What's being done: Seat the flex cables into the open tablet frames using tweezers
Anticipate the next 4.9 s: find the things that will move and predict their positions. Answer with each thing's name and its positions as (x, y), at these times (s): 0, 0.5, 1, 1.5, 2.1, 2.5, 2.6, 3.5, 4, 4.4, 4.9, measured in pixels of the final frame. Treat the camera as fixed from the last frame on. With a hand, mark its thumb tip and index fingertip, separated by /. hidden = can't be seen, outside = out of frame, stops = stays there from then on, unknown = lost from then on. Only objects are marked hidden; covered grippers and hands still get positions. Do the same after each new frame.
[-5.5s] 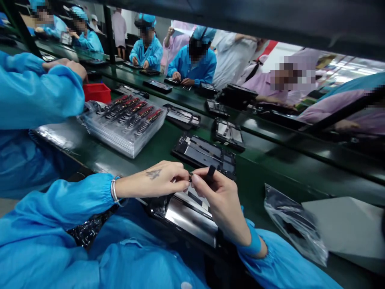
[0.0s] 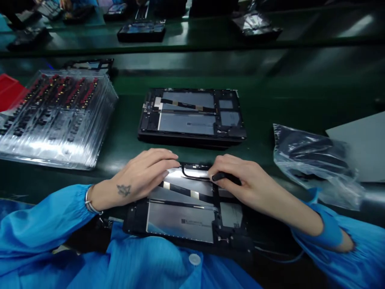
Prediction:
black tweezers: (221, 176) (218, 178) (215, 177) (215, 176) (226, 174) (225, 176) (223, 177) (219, 177) (217, 176) outside (179, 275)
thin black flex cable: (192, 177) (194, 175) (193, 175) (193, 175) (196, 173) (197, 174) (196, 175) (196, 175) (201, 174) hidden hidden
left hand: (165, 172)/(178, 166) (168, 184)/(180, 174) (170, 180)/(182, 172) (168, 180)/(181, 173) (167, 176)/(186, 170) (167, 179)/(187, 171) (167, 181)/(186, 171) (171, 181)/(188, 171) (182, 177)/(197, 170) (185, 172)/(202, 169) (186, 159)/(184, 161)

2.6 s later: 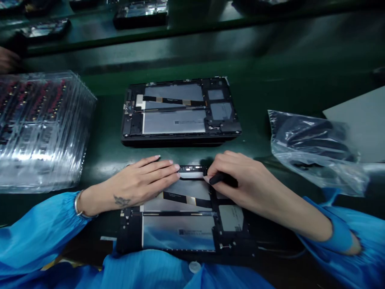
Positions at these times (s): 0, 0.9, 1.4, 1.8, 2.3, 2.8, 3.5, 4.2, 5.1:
black tweezers: (219, 177) (214, 177) (212, 176) hidden outside (177, 271) (176, 250) (186, 249) hidden
left hand: (160, 188)/(179, 176) (164, 189)/(180, 176) (175, 184)/(190, 173) (178, 176)/(196, 170) (178, 162)/(177, 164) (171, 162)/(174, 163) (171, 172)/(169, 174) (173, 175)/(166, 173) unknown

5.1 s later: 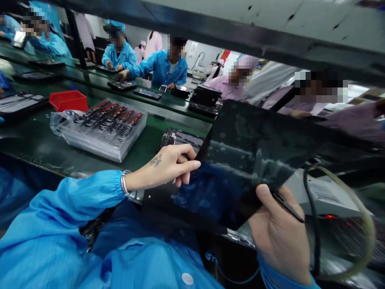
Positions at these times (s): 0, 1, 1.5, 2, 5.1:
black tweezers: (286, 206) (256, 194) (215, 210) (192, 213) (293, 207)
open black tablet frame: (250, 169) (218, 177) (186, 196) (177, 203) hidden
left hand: (201, 164)/(191, 165) (189, 161)/(177, 169) (173, 167)/(175, 161) (148, 172)/(149, 165) unknown
right hand: (260, 182)/(261, 172) (238, 178)/(237, 174) (204, 215)/(187, 204) (189, 225)/(178, 216) (283, 201)/(280, 201)

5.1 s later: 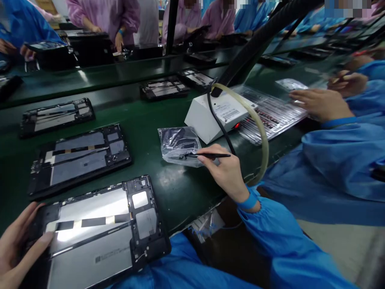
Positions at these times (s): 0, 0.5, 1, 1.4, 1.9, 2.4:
black tweezers: (208, 155) (202, 155) (269, 187) outside outside (113, 185)
open black tablet frame: hidden hidden (107, 232) (107, 232) (107, 232) (109, 249)
right hand: (199, 155)/(197, 155) (194, 156)/(193, 155) (247, 181)/(242, 178) outside outside/(382, 222) (102, 191)/(109, 187)

